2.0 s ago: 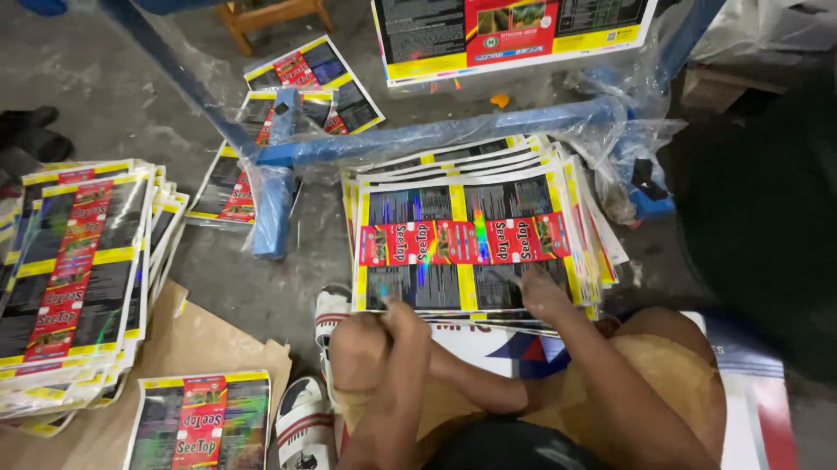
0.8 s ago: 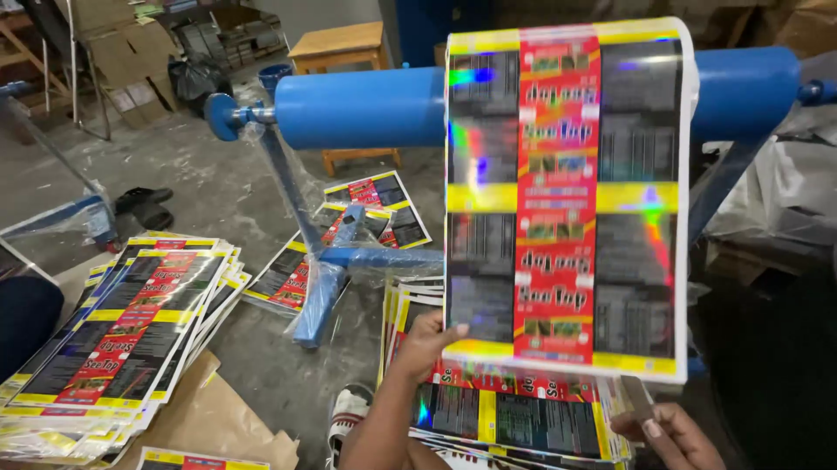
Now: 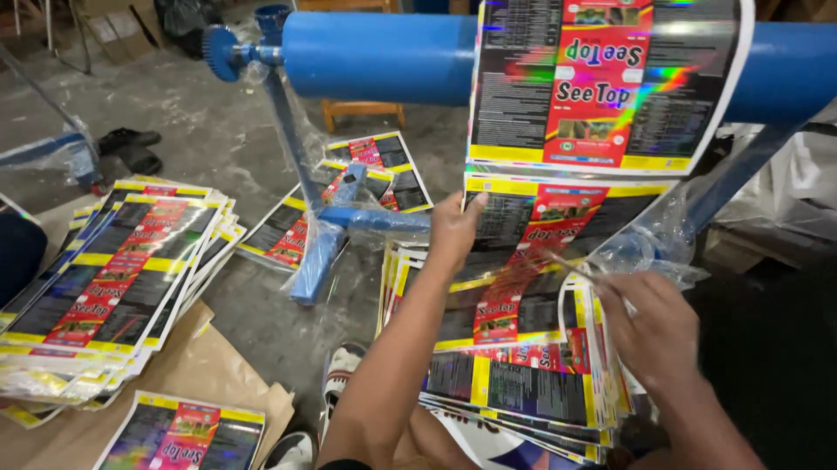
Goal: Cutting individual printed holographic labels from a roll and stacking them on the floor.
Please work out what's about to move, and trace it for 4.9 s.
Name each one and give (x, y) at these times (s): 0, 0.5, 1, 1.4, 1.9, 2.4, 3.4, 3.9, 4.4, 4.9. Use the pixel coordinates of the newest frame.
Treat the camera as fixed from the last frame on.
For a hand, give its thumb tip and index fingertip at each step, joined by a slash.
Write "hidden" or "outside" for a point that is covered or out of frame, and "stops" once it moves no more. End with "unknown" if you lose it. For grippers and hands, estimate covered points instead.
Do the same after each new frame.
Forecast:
holographic label roll: (604, 72) (599, 119) (594, 141) (595, 148) (592, 150) (590, 149) (584, 149) (584, 149) (613, 91) (629, 78)
knife: (578, 273) hidden hidden hidden (594, 246) (638, 245) (722, 258) (550, 357) (558, 386) (623, 417)
SeeTop label sheet: (536, 255) hidden (358, 252) (403, 244) (511, 242) (545, 250) (549, 274) (527, 319) (545, 376) (545, 376)
left hand: (486, 196)/(485, 204) (485, 243)/(486, 243) (487, 250)/(489, 252) (488, 252)/(487, 259) (486, 258)/(487, 261) (486, 258)/(488, 258) (428, 266)/(432, 262) (399, 353)/(403, 351) (493, 170)/(450, 156) (494, 216)/(493, 229)
right hand: (601, 287)/(602, 279) (522, 238)/(510, 224) (524, 254)/(508, 234) (551, 260)/(534, 240) (627, 279)/(611, 251) (669, 275)/(655, 254) (742, 280)/(747, 280) (560, 367)/(566, 368) (555, 388)/(561, 387) (635, 431)/(634, 424)

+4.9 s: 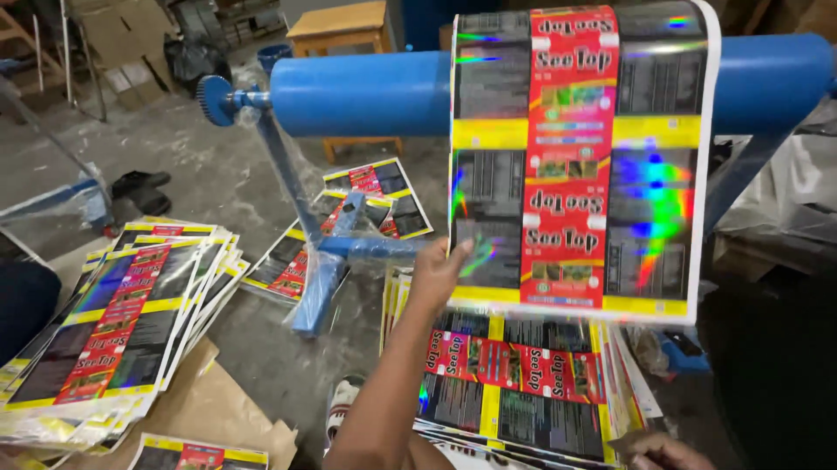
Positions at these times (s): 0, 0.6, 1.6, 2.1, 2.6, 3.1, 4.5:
holographic label roll: (578, 111) (575, 82) (583, 155) (582, 162) (582, 168) (579, 169) (567, 170)
knife: (628, 444) (652, 423) hidden hidden (558, 262) (619, 265) (581, 372)
SeeTop label sheet: hidden (540, 282) (481, 348) (485, 353) (501, 344) (507, 348) (506, 355)
left hand: (470, 246)/(472, 258) (474, 204)/(479, 193) (471, 283)/(473, 286) (471, 286)/(476, 286) (472, 292)/(476, 294) (473, 294)/(479, 296) (403, 384)/(406, 379)
right hand: (641, 459)/(640, 451) (663, 439)/(661, 429) (509, 268)/(497, 256) (521, 276)/(503, 261) (592, 290)/(577, 271) (650, 296)/(634, 274) (599, 392)/(601, 390)

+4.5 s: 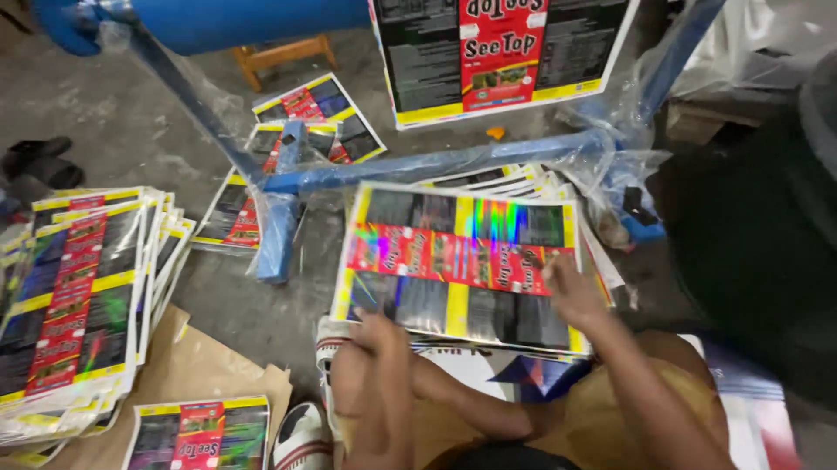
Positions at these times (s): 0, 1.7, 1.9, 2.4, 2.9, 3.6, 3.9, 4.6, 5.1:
holographic label roll: (500, 50) outside outside outside outside (531, 8) (528, 2) (522, 8) outside
knife: (534, 262) hidden (575, 286) hidden hidden (536, 143) (577, 138) (645, 126) hidden
SeeTop label sheet: (460, 261) (466, 311) stops
SeeTop label sheet: hidden (494, 151) (496, 156) (484, 195) (487, 219) (497, 228) (507, 223) (516, 228) (440, 227)
left hand: (365, 309)/(368, 304) (407, 93)/(415, 86) (410, 114)/(418, 115) (431, 189)/(438, 189) (435, 214)/(438, 215) (436, 225)/(445, 222) (438, 225)/(442, 233) (437, 229)/(443, 235) (376, 267)/(378, 251)
right hand: (551, 277)/(553, 275) (610, 320)/(607, 310) (605, 304)/(602, 292) (468, 150)/(458, 141) (461, 161)/(444, 150) (572, 173)/(556, 150) (613, 168)/(599, 141) (677, 165)/(666, 140) (740, 193)/(749, 192)

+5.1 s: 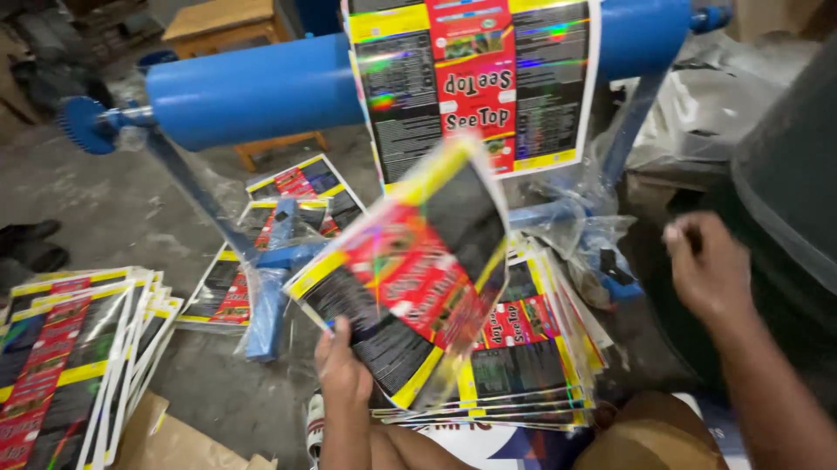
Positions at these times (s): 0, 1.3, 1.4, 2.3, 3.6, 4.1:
holographic label roll: (473, 81) (475, 76) (474, 77) (474, 17) (488, 89) (486, 96)
knife: hidden (570, 377) (573, 365) (549, 254) (429, 207) (519, 193)
SeeTop label sheet: (412, 274) (456, 329) stops
SeeTop label sheet: hidden hidden hidden (476, 173) (480, 279) (483, 277)
left hand: (356, 317)/(358, 301) (399, 202)/(402, 204) (402, 213)/(404, 217) (400, 175)/(407, 177) (418, 283)/(423, 277) (418, 286)/(424, 279)
right hand: (671, 232)/(678, 231) (583, 391)/(584, 384) (588, 381)/(588, 373) (574, 269)/(575, 254) (466, 222)/(446, 210) (556, 216)/(536, 197)

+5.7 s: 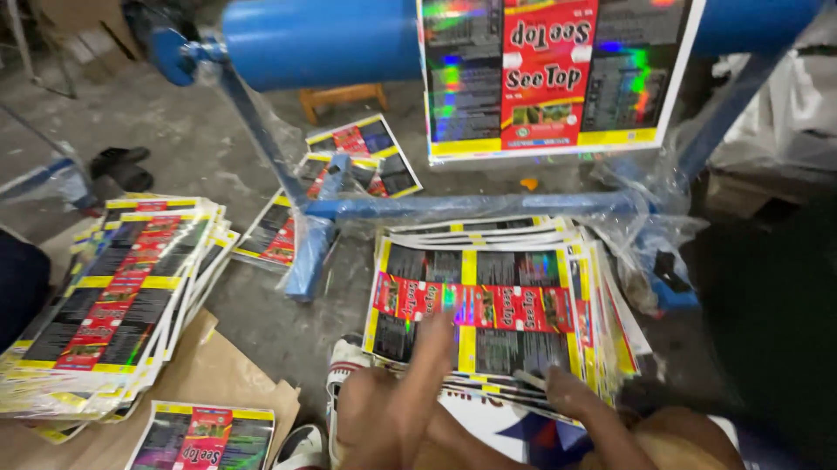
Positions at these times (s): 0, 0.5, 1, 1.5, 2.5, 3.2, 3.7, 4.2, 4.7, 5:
holographic label roll: (549, 65) (556, 34) (561, 39) outside (569, 47) (572, 62) (571, 72) (566, 70) (561, 56) (560, 55)
knife: (531, 380) (555, 355) hidden hidden (455, 178) hidden hidden hidden (633, 179) (671, 174)
SeeTop label sheet: hidden hidden hidden (535, 169) (536, 252) (535, 260) (536, 258) (536, 254) (543, 258) (545, 261)
left hand: (451, 298)/(447, 296) (451, 145)/(456, 150) (454, 216)/(458, 195) (453, 118)/(459, 122) (467, 243)/(468, 243) (465, 248)/(466, 245) (464, 249)/(468, 245) (465, 252)/(467, 255) stops
right hand: (549, 382)/(552, 378) (565, 372)/(564, 371) unknown

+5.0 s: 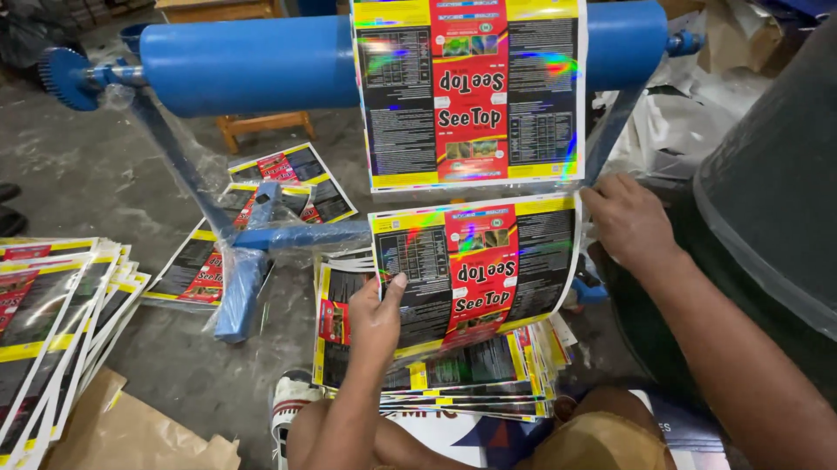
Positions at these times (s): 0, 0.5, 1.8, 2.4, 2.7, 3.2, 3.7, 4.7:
holographic label roll: (471, 89) (472, 108) (478, 68) (476, 37) (485, 43) (484, 95) (489, 129) (483, 137)
knife: (570, 191) hidden (560, 354) (567, 348) (495, 235) (400, 203) (444, 218) (530, 215)
SeeTop label sheet: (476, 274) (420, 329) (426, 360) stops
SeeTop label sheet: hidden hidden hidden (466, 221) (476, 202) (468, 255) (474, 273) (479, 279)
left hand: (402, 277)/(407, 276) (320, 374)/(322, 371) (389, 247)/(395, 251) (392, 154)/(396, 157) (400, 190)/(404, 195) (410, 251)/(411, 250) (412, 271)/(415, 273) (412, 278)/(418, 284)
right hand: (598, 213)/(586, 195) (569, 294)/(574, 295) (571, 379)/(568, 372) (579, 357)/(578, 351) (515, 246)/(514, 233) (427, 213)/(413, 202) (478, 237)/(460, 221) (563, 243)/(546, 219)

